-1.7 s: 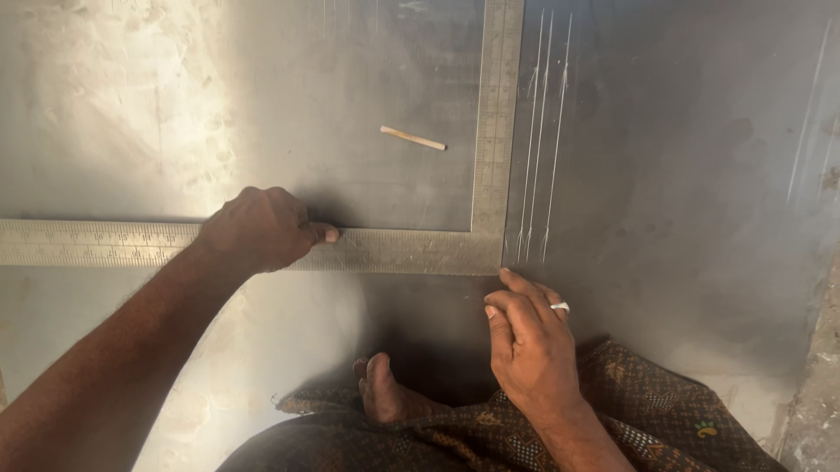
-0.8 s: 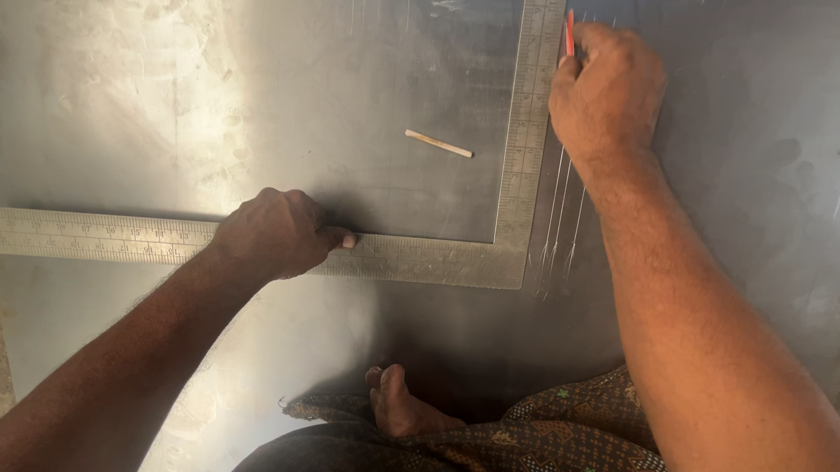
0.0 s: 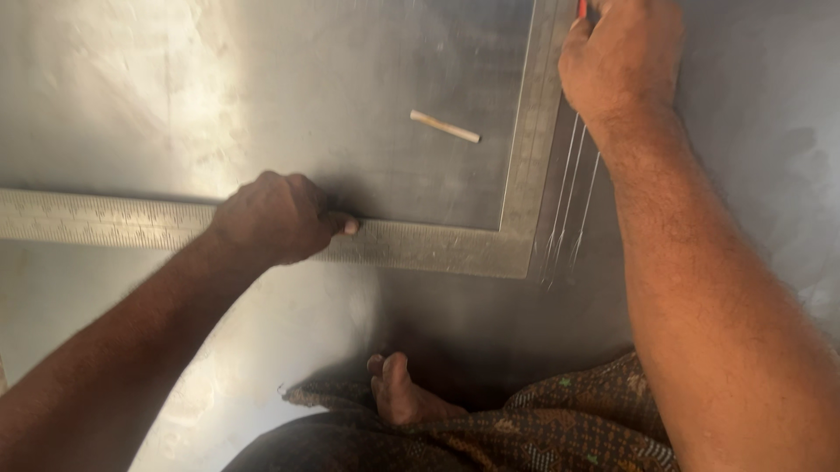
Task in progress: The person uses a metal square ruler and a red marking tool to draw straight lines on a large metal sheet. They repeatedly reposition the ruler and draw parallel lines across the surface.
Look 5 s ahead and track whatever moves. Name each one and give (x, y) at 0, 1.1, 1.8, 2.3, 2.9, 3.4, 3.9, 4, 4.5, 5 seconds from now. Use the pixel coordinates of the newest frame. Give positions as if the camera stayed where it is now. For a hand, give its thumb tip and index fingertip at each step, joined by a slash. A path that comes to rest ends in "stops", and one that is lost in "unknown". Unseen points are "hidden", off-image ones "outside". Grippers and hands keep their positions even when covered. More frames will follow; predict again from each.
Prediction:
L-shaped metal square ruler: (430, 246) (436, 251) (405, 308) outside hidden outside (513, 354) (510, 358) (512, 336) (513, 339)
red marking tool: (583, 9) hidden outside outside outside outside outside outside (601, 437) (587, 411)
left hand: (356, 230)/(313, 233) (362, 235)/(317, 235) (294, 300)/(270, 328) outside outside unknown
right hand: (584, 29)/(587, 26) (578, 69)/(588, 94) outside outside (681, 449)/(689, 438) (714, 457)/(722, 446) outside outside (614, 461)/(608, 451) (594, 427)/(590, 413)

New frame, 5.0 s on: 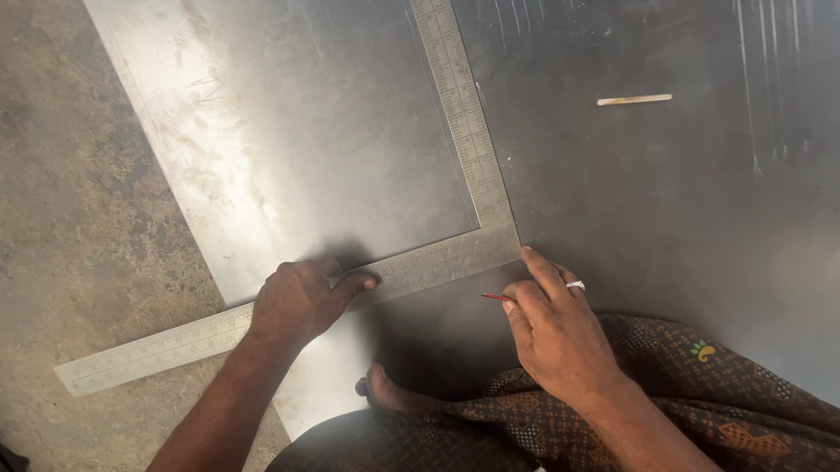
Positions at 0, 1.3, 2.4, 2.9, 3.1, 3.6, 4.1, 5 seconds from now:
red marking tool: (500, 298) (495, 291) (501, 284) (524, 147) (514, 116) (488, 38) (475, 26) (477, 128)
right hand: (504, 308)/(508, 299) (502, 301)/(508, 294) (507, 294)/(510, 288) (526, 167)/(528, 148) (520, 134)/(520, 115) (495, 56)/(497, 44) (482, 44)/(484, 34) (481, 147)/(480, 118)

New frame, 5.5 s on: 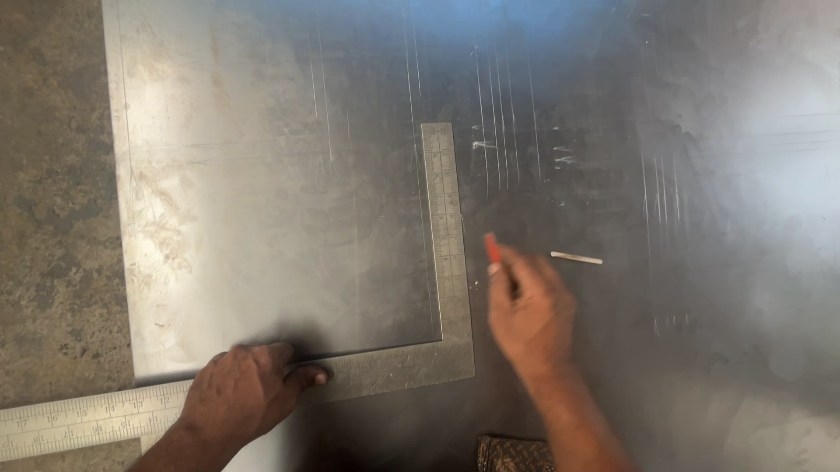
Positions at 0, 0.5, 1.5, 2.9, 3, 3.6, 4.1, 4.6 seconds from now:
red marking tool: (492, 250) (496, 196) (514, 306) (461, 409) stops
right hand: (497, 268)/(497, 248) (503, 210)/(502, 200) (514, 327)/(520, 318) (470, 416)/(474, 413) (470, 416)/(474, 413) (470, 414)/(471, 410) stops

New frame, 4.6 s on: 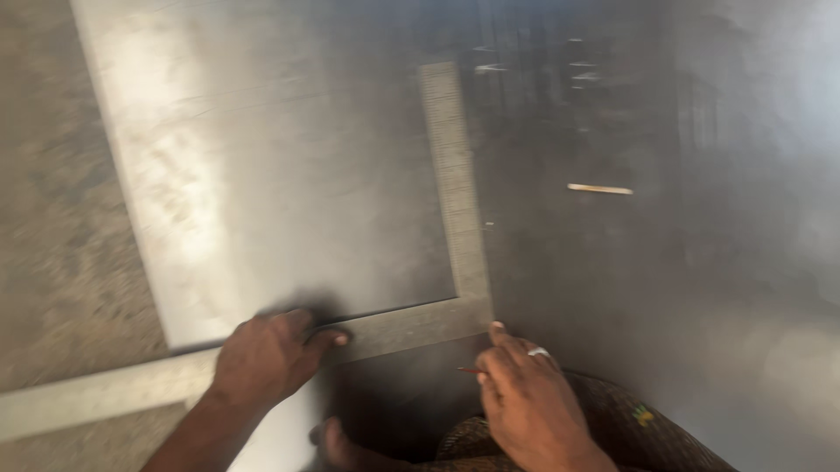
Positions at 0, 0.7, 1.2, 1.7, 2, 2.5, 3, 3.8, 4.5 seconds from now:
red marking tool: (472, 371) (494, 340) (514, 244) (471, 136) (465, 111) (458, 108) (498, 346) (475, 191) (467, 399)
left hand: (346, 337)/(302, 346) (350, 338)/(309, 346) (342, 343)/(300, 351) (341, 348)/(301, 356) (341, 351)/(303, 356) (341, 349)/(299, 356) (343, 346)/(297, 357) (342, 351)/(295, 358) (340, 353)/(297, 366)
right hand: (482, 375)/(483, 369) (501, 352)/(500, 343) (515, 265)/(518, 244) (479, 150)/(478, 140) (470, 126)/(472, 115) (461, 119)/(465, 114) (500, 346)/(496, 320) (477, 215)/(478, 196) (480, 401)/(482, 392)

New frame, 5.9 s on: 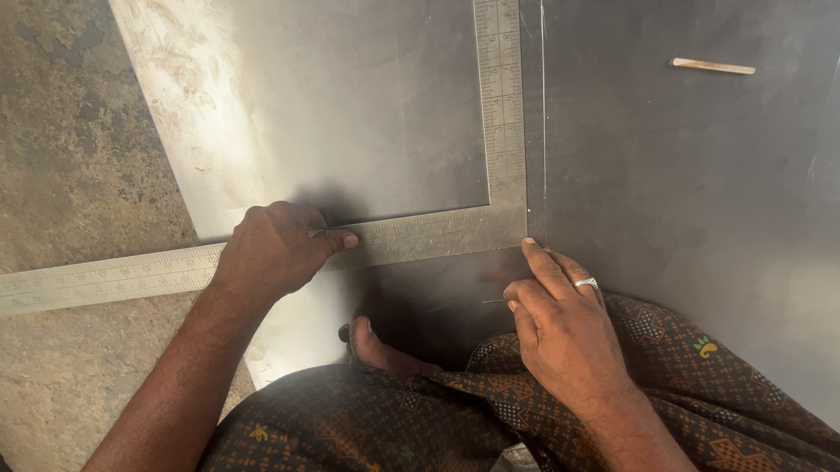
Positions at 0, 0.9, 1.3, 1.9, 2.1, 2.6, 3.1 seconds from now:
red marking tool: (500, 300) (498, 300) (499, 299) (527, 225) (542, 46) (540, 134) (539, 211)
right hand: (512, 302)/(512, 302) (512, 302)/(509, 298) (511, 302)/(508, 297) (534, 235)/(535, 234) (558, 74)/(560, 73) outside/(549, 14) (545, 239)/(538, 206)

